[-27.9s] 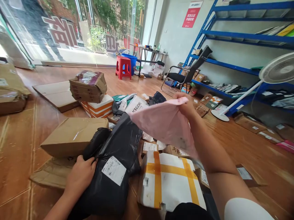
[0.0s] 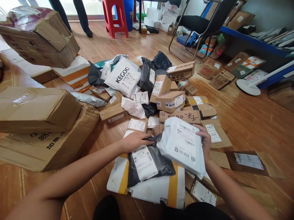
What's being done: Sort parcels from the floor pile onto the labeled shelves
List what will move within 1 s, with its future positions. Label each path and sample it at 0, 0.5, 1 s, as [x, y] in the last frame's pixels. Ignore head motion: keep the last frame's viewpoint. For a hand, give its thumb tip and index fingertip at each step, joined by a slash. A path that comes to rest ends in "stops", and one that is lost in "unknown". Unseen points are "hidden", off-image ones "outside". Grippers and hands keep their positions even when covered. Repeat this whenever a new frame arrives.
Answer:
small dark gray mailer: [148, 162] [152, 148] [152, 148]
pale blue-white mailer: [183, 145] [144, 168] [137, 152]
left hand: [142, 142]/[153, 140] [140, 160]/[130, 142] [132, 159]/[134, 140]
right hand: [190, 139]/[195, 135] [156, 156]/[152, 154] [134, 113]/[136, 103]

